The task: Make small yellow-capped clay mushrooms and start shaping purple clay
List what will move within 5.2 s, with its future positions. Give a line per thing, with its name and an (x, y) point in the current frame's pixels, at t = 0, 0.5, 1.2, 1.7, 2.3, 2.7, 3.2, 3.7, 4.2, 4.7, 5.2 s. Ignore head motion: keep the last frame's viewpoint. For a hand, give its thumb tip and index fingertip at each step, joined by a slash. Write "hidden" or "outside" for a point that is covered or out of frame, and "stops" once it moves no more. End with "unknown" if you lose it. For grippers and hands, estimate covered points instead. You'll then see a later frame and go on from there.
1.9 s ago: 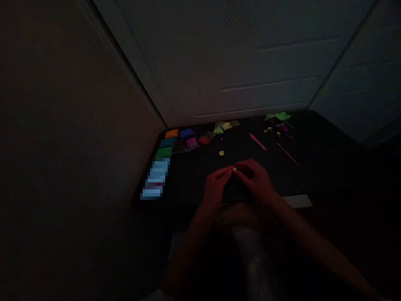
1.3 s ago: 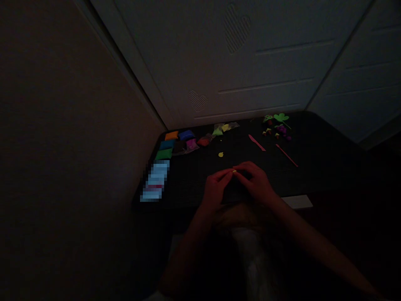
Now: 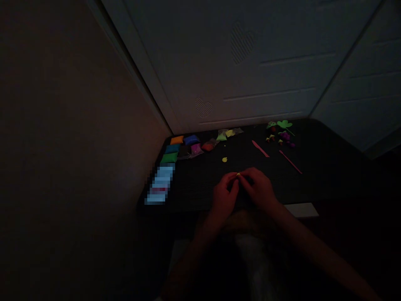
small yellow clay piece: (239, 174) (237, 175) (237, 176) (239, 175) (261, 198) (269, 208) (268, 201) (264, 200) (260, 197) (257, 191) (259, 192)
left hand: (238, 182)/(238, 175) (237, 179)/(237, 176) (235, 179)/(236, 175) (235, 180)/(236, 177) (248, 204)/(255, 199) (253, 209)/(260, 205) (255, 214)/(262, 207) (257, 202)/(261, 195) (254, 197)/(256, 194) (253, 193)/(252, 189) (255, 196)/(254, 186)
right hand: (240, 178)/(238, 178) (241, 179)/(237, 176) (242, 180)/(238, 177) (243, 181)/(240, 179) (264, 204)/(266, 198) (272, 213)/(272, 209) (273, 204)/(274, 201) (266, 202)/(267, 198) (265, 201)/(267, 198) (264, 197)/(263, 190) (266, 195)/(263, 186)

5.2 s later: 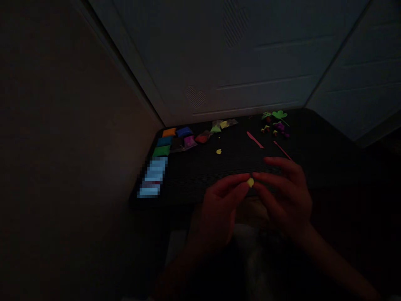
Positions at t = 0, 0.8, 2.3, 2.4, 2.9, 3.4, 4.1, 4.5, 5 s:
small yellow clay piece: (251, 182) (248, 184) (251, 189) (253, 190) (252, 191) (251, 186) (248, 183) stops
left hand: (247, 186)/(245, 176) (245, 189)/(239, 169) (248, 193)/(240, 172) (249, 193)/(241, 171) (248, 190)/(242, 171) (246, 188)/(242, 172) (246, 187)/(244, 178) stops
right hand: (258, 185)/(255, 176) (255, 186)/(251, 179) (257, 191)/(255, 187) (257, 190)/(256, 185) (258, 191)/(255, 189) (257, 189)/(256, 185) (255, 188)/(252, 182) stops

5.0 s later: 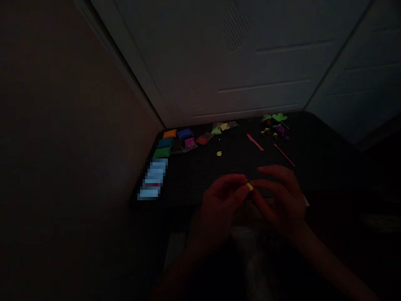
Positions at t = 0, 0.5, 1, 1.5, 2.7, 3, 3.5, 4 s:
small yellow clay piece: (249, 186) (249, 185) (249, 186) (250, 187) (248, 187) (239, 182) stops
left hand: (246, 189)/(242, 179) (246, 187)/(241, 178) (246, 186)/(241, 176) (247, 187)/(248, 183) (246, 189)/(248, 185) (235, 178)/(239, 178) (236, 178)/(237, 176) (239, 180)/(239, 178)
right hand: (254, 191)/(253, 185) (254, 190)/(253, 183) (253, 190)/(252, 183) (254, 190)/(254, 185) (251, 189)/(250, 187) (252, 188)/(251, 184) (250, 189)/(248, 182) (248, 190)/(245, 183)

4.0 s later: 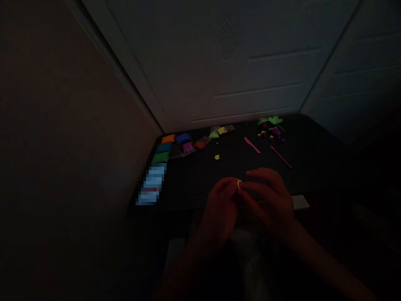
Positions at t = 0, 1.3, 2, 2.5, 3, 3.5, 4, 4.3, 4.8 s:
left hand: (236, 183)/(235, 181) (240, 190)/(238, 186) (241, 189)/(237, 184) (241, 190)/(237, 182) (240, 191)/(237, 183) (242, 191)/(238, 185) stops

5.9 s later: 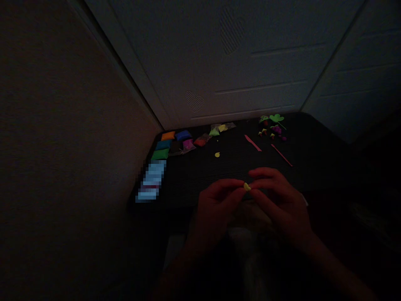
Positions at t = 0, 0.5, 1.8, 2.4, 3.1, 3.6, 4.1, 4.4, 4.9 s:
small yellow clay piece: (247, 186) (248, 188) (248, 195) (250, 194) (250, 192) (250, 190) (250, 193) (251, 195) (253, 196)
left hand: (241, 190)/(241, 184) (243, 193)/(245, 188) (246, 197)/(240, 188) (246, 200)/(243, 190) (243, 197)/(243, 187) (240, 194)/(238, 183) (245, 199)/(247, 193) (247, 201)/(251, 195) (249, 207)/(257, 201)
right hand: (252, 194)/(249, 189) (253, 197)/(250, 190) (254, 204)/(249, 197) (253, 204)/(251, 198) (253, 199)/(252, 194) (254, 199)/(253, 194) (256, 200)/(253, 196) (257, 202)/(253, 198) (256, 203)/(254, 201)

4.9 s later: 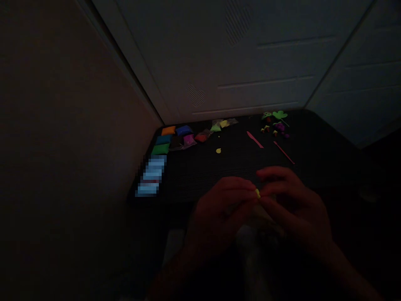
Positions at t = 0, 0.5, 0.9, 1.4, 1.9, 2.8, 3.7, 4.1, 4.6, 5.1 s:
small yellow clay piece: (258, 193) (256, 191) (254, 189) (248, 186) (249, 185) (239, 171) (245, 174) (251, 181) stops
left hand: (253, 204)/(263, 197) (250, 195)/(252, 190) (250, 195)/(249, 189) (244, 187)/(243, 182) (245, 184)/(245, 180) (237, 172)/(239, 170) (241, 177)/(243, 174) (244, 187)/(250, 180) (245, 187)/(250, 182) (244, 186)/(247, 179)
right hand: (260, 200)/(258, 198) (260, 199)/(257, 193) (260, 199)/(257, 193) (263, 196)/(259, 188) (252, 194)/(252, 188) (243, 177)/(241, 173) (248, 180)/(246, 177) (253, 188)/(250, 185) (252, 188)/(250, 186) (251, 184)/(250, 183)

